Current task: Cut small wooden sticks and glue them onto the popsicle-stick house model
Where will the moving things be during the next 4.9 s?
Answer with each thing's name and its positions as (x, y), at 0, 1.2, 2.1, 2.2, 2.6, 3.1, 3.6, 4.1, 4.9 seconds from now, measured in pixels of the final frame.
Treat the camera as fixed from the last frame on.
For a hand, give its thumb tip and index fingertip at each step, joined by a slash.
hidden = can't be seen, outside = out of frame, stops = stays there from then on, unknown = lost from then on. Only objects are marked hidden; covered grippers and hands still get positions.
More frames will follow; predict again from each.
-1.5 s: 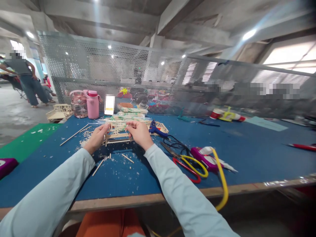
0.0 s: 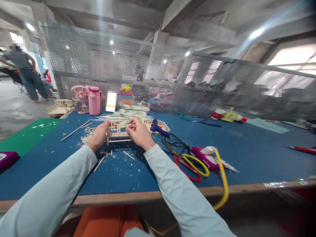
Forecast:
small wooden stick: (127, 127) (126, 133) stops
left hand: (109, 119)/(118, 125) (111, 122)/(115, 126) (113, 128)/(117, 132) (112, 127)/(116, 131) (107, 123)/(113, 128) stops
right hand: (128, 130)/(129, 125) (125, 135)/(127, 130) (126, 137)/(127, 137) (126, 136)/(127, 137) (126, 136)/(125, 136) (126, 136)/(127, 136) (126, 135)/(124, 131) stops

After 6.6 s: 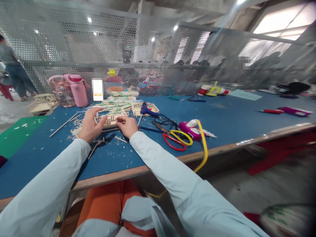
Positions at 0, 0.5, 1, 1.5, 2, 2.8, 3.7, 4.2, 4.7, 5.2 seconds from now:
blue-handled cutting pliers: (146, 130) (146, 130) (146, 130) (146, 130) (146, 130) (146, 130) (138, 109) (160, 110) (133, 125) (133, 126)
small wooden stick: (117, 121) (117, 120) (117, 121) (116, 122) (117, 121) (119, 121) (130, 128) (130, 127) (123, 124) (124, 125)
left hand: (106, 116)/(105, 110) (94, 110)/(97, 110) (108, 123)/(106, 107) (112, 123)/(103, 105) (112, 121)/(106, 105) (120, 122)/(121, 126) (131, 132)/(131, 139) (129, 128)/(130, 135) (126, 124)/(127, 130) (125, 126)/(127, 132)
right hand: (116, 123)/(115, 119) (116, 123)/(115, 120) (116, 123)/(115, 120) (117, 123)/(115, 120) (118, 122)/(116, 119) (156, 131)/(158, 131) (143, 127)/(144, 133) (147, 134)/(140, 114) (146, 141)/(134, 122) (147, 141)/(135, 124)

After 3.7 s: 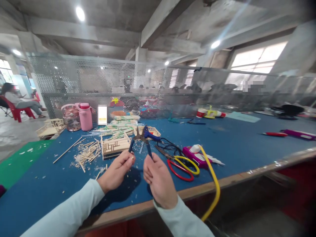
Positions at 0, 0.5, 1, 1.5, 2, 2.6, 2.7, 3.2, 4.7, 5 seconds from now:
blue-handled cutting pliers: (140, 139) (160, 140) (135, 152) (136, 154) (136, 156) (134, 162) (138, 152) (143, 167) hidden hidden
small wooden stick: (132, 155) (133, 154) (126, 151) (126, 151) (127, 152) (125, 155) (127, 153) (126, 154) (119, 140) (119, 142)
left hand: (134, 159)/(134, 167) (131, 155)/(133, 162) (129, 151)/(129, 156) (128, 153)/(129, 159) (127, 153)/(128, 161) (130, 155)/(129, 162) (128, 152)/(129, 157) (128, 153)/(128, 158) (120, 136)/(121, 138) (120, 138)/(121, 138)
right hand: (145, 155)/(147, 161) (149, 162)/(141, 141) (149, 169)/(136, 148) (150, 169)/(137, 149) (147, 169)/(137, 151) (144, 171)/(130, 167) (148, 167)/(134, 158) (140, 164)/(139, 155) (120, 148)/(119, 149) (120, 146)/(119, 148)

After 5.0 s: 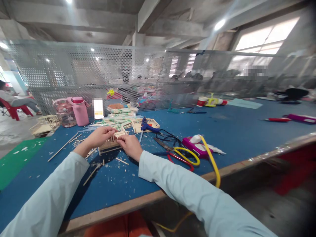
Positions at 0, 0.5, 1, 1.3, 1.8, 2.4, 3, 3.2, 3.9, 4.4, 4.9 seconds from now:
red and yellow handled scissors: (174, 153) (174, 153) (174, 153) (174, 153) (174, 153) (174, 153) (174, 153) (174, 153) (173, 152) (152, 151) (129, 163)
small wooden stick: (116, 136) (116, 137) (117, 138) (117, 139) (118, 140) (118, 140) (120, 139) (119, 139) (121, 143) stops
left hand: (116, 132)/(118, 132) (116, 132)/(118, 133) (116, 131)/(118, 129) (116, 130)/(118, 128) (116, 130)/(118, 131) (115, 129)/(117, 127) (122, 141)/(117, 149) (120, 139)/(118, 150) (123, 142)/(123, 152) (122, 142)/(121, 149) (120, 142)/(121, 152)
right hand: (117, 141)/(117, 142) (118, 141)/(117, 143) (118, 142)/(117, 144) (118, 142)/(117, 143) (122, 144)/(117, 141) (119, 143)/(116, 144) (121, 142)/(120, 142) (132, 149)/(135, 145) (182, 158)/(171, 145) (146, 150)/(143, 145) (128, 166)/(120, 156)

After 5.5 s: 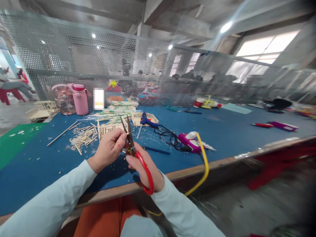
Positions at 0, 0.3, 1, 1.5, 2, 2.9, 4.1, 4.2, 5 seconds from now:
blue-handled cutting pliers: (148, 150) (148, 150) (148, 150) (148, 150) (148, 150) (142, 151) hidden hidden hidden
red and yellow handled scissors: (134, 151) (135, 152) (149, 145) (153, 142) (167, 149) (170, 146) stops
small wooden stick: (126, 134) (127, 135) (137, 142) (125, 130) (127, 134) (114, 124) (116, 128) stops
left hand: (125, 135)/(125, 144) (126, 136)/(125, 146) (136, 147)/(138, 144) (129, 132)/(127, 134) (128, 137)/(126, 138) (116, 124)/(115, 125) (115, 133)/(119, 117) (117, 133)/(120, 117) (116, 129)/(120, 117)
right hand: (127, 156)/(123, 151) (130, 157)/(125, 153) (138, 142)/(139, 136) (142, 140)/(143, 135) (168, 148)/(165, 146) (147, 162)/(151, 164) (118, 132)/(117, 133) stops

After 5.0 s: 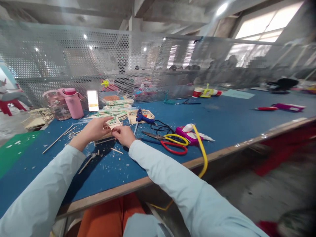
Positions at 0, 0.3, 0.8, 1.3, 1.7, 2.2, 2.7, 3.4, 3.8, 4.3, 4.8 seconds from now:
left hand: (110, 129)/(113, 117) (111, 129)/(114, 118) (109, 129)/(113, 117) (90, 122)/(91, 119) (89, 125)/(94, 124) (99, 136)/(99, 129) (99, 136)/(99, 129) (99, 136)/(99, 130) (99, 136)/(99, 130) (99, 139)/(98, 125) (97, 134)/(93, 125)

